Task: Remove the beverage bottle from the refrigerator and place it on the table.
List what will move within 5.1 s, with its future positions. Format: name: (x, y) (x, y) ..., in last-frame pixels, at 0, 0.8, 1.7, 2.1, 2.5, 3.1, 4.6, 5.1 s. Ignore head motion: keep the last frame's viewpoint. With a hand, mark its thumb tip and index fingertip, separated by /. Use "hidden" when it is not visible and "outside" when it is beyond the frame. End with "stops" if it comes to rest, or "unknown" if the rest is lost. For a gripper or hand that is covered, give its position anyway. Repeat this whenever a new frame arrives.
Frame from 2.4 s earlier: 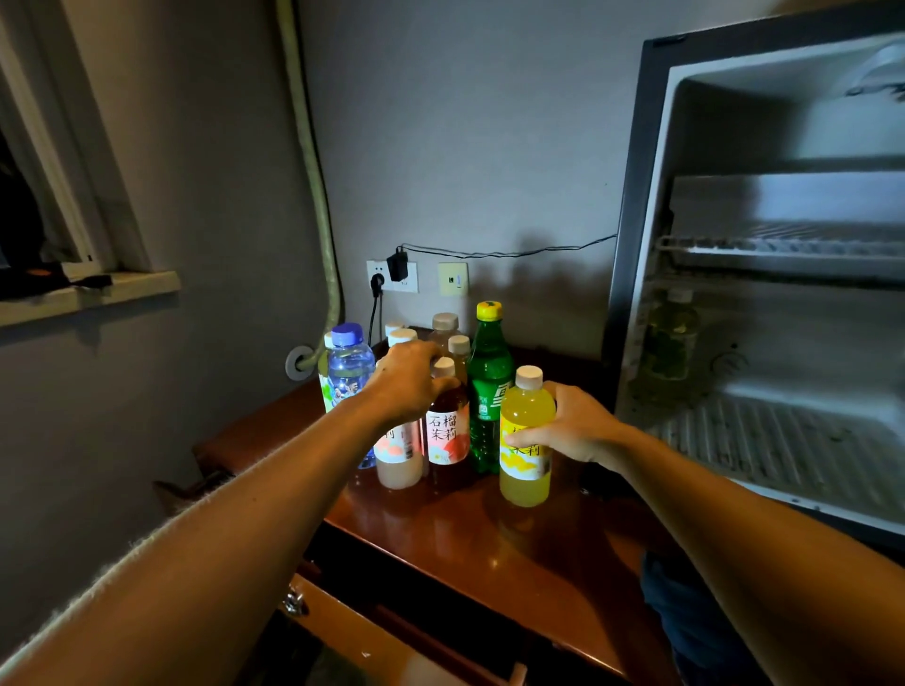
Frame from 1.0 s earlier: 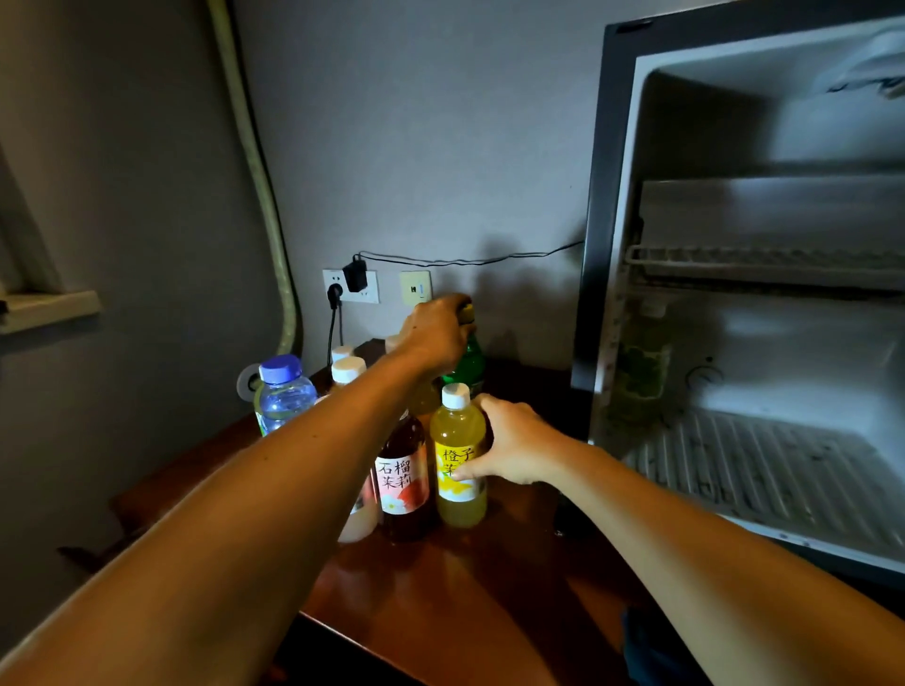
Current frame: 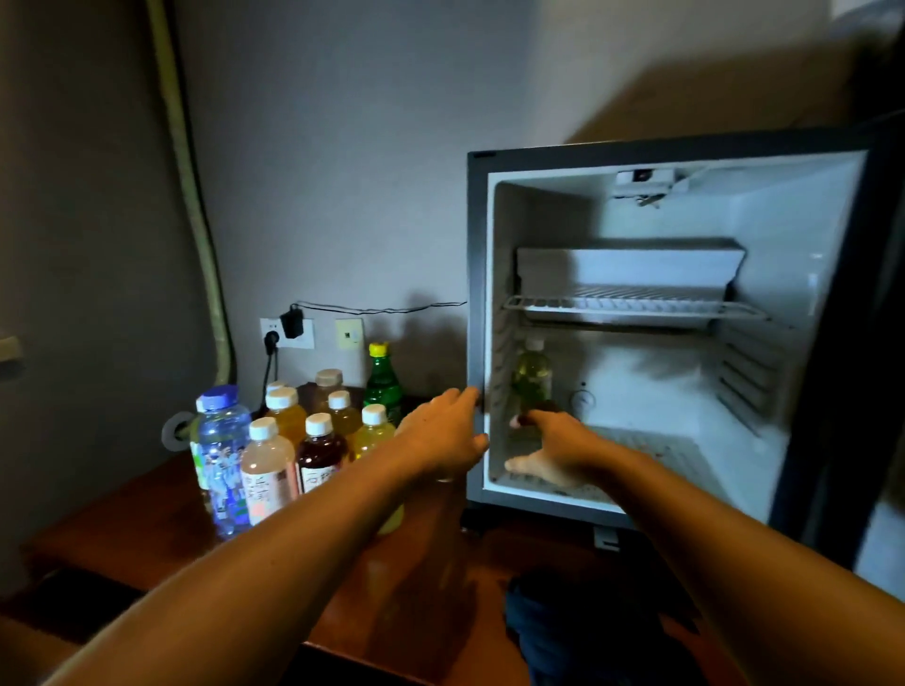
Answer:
pale drink bottle with green and white label: (533, 379) (536, 373) (551, 387) (556, 408) (578, 420) (522, 417) (388, 491) (389, 491)
left hand: (489, 434)/(478, 400) (559, 400)/(531, 377) (571, 421)/(537, 384) (579, 438)/(536, 398) (601, 465)/(581, 423) (552, 463)/(535, 436) (397, 475)/(380, 403) (418, 438)/(394, 390)
right hand: (498, 463)/(511, 421) (540, 385)/(532, 351) (539, 368)/(541, 340) (534, 383)/(552, 374) (556, 351)/(576, 362) (514, 345)/(535, 361) (379, 441)/(369, 431) (432, 443)/(411, 444)

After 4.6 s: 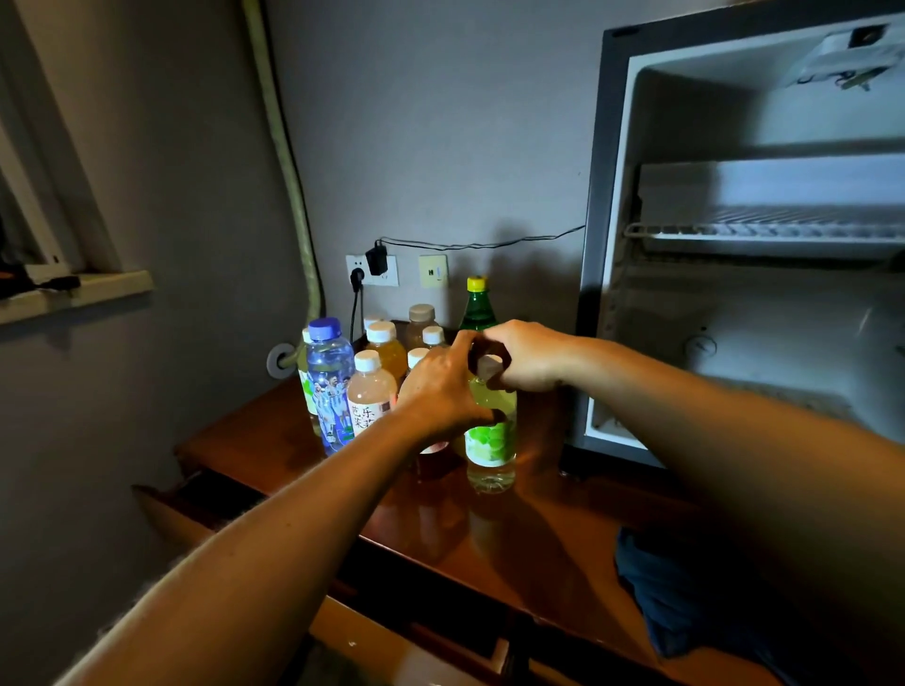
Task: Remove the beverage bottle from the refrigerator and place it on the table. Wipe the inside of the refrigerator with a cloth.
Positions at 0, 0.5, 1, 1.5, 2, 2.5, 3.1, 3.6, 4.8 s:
dark blue cloth: (700, 597) (700, 597) (700, 597) (714, 576) (740, 549) (855, 477) (842, 492) (828, 443) (832, 444)
left hand: (504, 414)/(484, 339) (529, 377)/(504, 325) (650, 520)/(648, 480) (703, 623)/(700, 557) (736, 537)/(711, 518) (852, 515)/(889, 481) (869, 518)/(860, 440) (834, 492)/(830, 427) (873, 523)/(870, 451)
right hand: (485, 378)/(475, 367) (544, 384)/(520, 383) (657, 503)/(656, 493) outside/(726, 571) (785, 551)/(794, 533) (872, 467)/(902, 442) (844, 518)/(838, 441) (904, 438)/(899, 382) (847, 494)/(834, 421)

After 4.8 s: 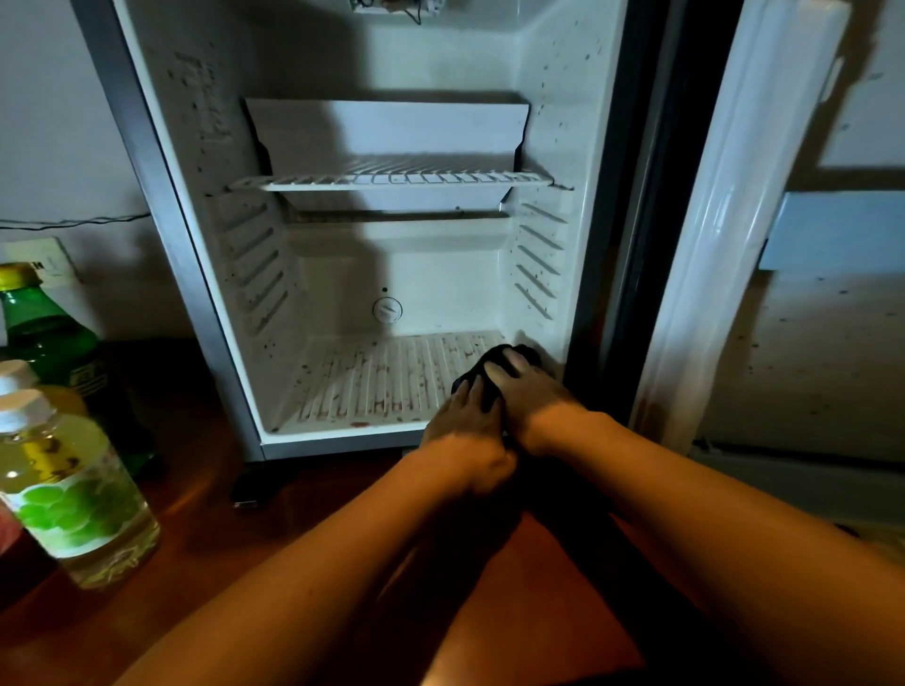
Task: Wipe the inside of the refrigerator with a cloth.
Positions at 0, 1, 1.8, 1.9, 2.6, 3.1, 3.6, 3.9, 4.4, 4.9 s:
dark blue cloth: (495, 373) (467, 325) (493, 386) (495, 391) (464, 304) (460, 342) (459, 340) (462, 309) (466, 336) (480, 383)
left hand: (513, 440)/(507, 376) (447, 360)/(461, 335) (477, 398)/(476, 397) (477, 408)/(472, 395) (450, 348)/(444, 299) (445, 346)/(450, 339) (444, 343)/(449, 339) (433, 338)/(449, 320) (452, 347)/(460, 347) (467, 392)/(466, 400)
right hand: (499, 419)/(485, 357) (463, 360)/(459, 319) (496, 412)/(481, 371) (493, 414)/(479, 380) (460, 329)/(460, 310) (459, 344)/(462, 321) (462, 347)/(464, 326) (462, 338)/(456, 295) (474, 359)/(463, 327) (495, 406)/(480, 367)

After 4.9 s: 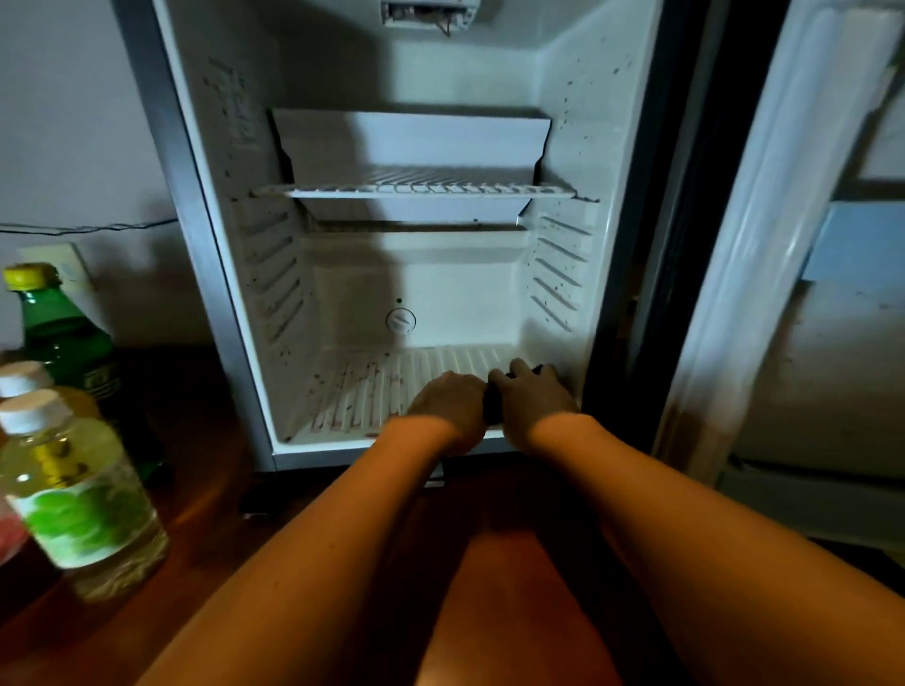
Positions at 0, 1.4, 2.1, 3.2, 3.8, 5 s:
dark blue cloth: (498, 396) (445, 366) (424, 339) (425, 383) (416, 413) (376, 318)
left hand: (484, 405)/(483, 413) (418, 387)/(438, 390) (404, 331)/(411, 322) (398, 391)/(412, 398) (385, 423)/(395, 417) (353, 336)/(361, 297)
right hand: (512, 420)/(496, 380) (441, 392)/(437, 364) (423, 357)/(411, 329) (441, 400)/(423, 367) (435, 428)/(416, 402) (368, 320)/(365, 311)

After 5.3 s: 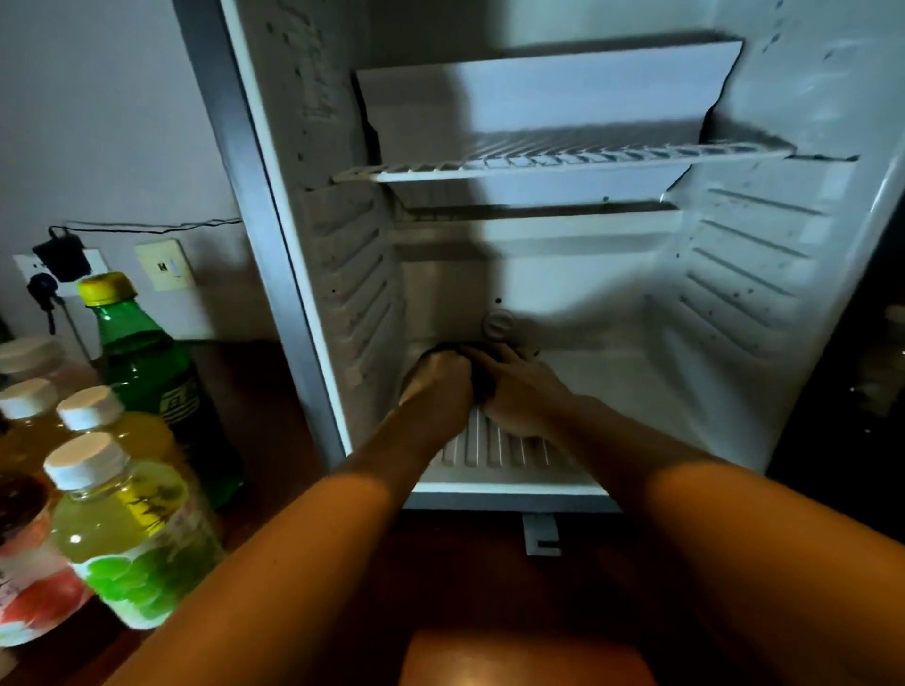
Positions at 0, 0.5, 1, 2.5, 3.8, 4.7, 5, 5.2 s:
dark blue cloth: (478, 368) (471, 396) (477, 456) (453, 359) (458, 492) (442, 347) (438, 354) (435, 359)
left hand: (463, 379)/(463, 374) (450, 411)/(464, 390) (469, 466)/(461, 447) (440, 370)/(435, 367) (420, 508)/(421, 477) (451, 385)/(438, 318) (444, 375)/(434, 347) (435, 395)/(436, 369)
right hand: (469, 387)/(457, 340) (475, 416)/(459, 419) (477, 470)/(462, 447) (447, 381)/(435, 354) (450, 513)/(427, 469) (434, 365)/(431, 343) (438, 364)/(429, 350) (451, 385)/(441, 367)

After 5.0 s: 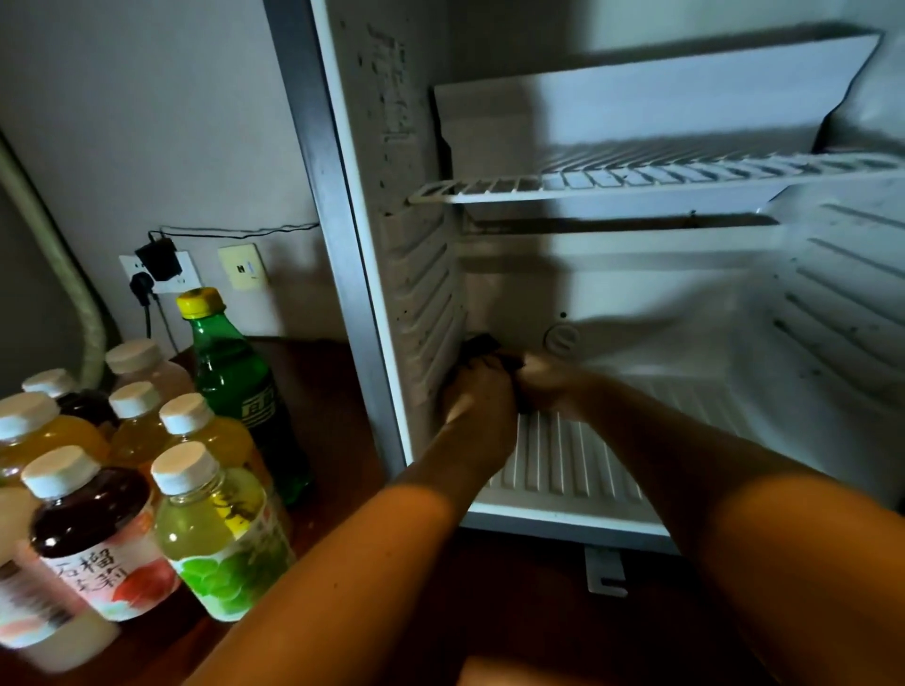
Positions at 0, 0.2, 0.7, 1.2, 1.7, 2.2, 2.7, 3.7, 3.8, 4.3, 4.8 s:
dark blue cloth: (498, 368) (496, 374) (544, 450) (647, 530) (637, 447) (581, 362) (569, 360) (589, 514) (606, 536) (732, 530) (722, 501)
left hand: (504, 391)/(494, 361) (494, 411)/(496, 384) (541, 474)/(536, 415) (629, 565)/(625, 513) (613, 452)/(600, 433) (558, 366)/(556, 348) (540, 360)/(545, 360) (560, 530)/(567, 491) (574, 552)/(580, 509) (729, 535)/(720, 484) (647, 390)/(698, 429)
right hand: (498, 379)/(489, 362) (511, 401)/(501, 381) (538, 457)/(527, 451) (664, 554)/(619, 501) (614, 450)/(613, 429) (574, 354)/(601, 348) (584, 347)/(582, 344) (600, 538)/(596, 504) (624, 561)/(609, 517) (745, 531)/(725, 469) (751, 454)/(713, 448)

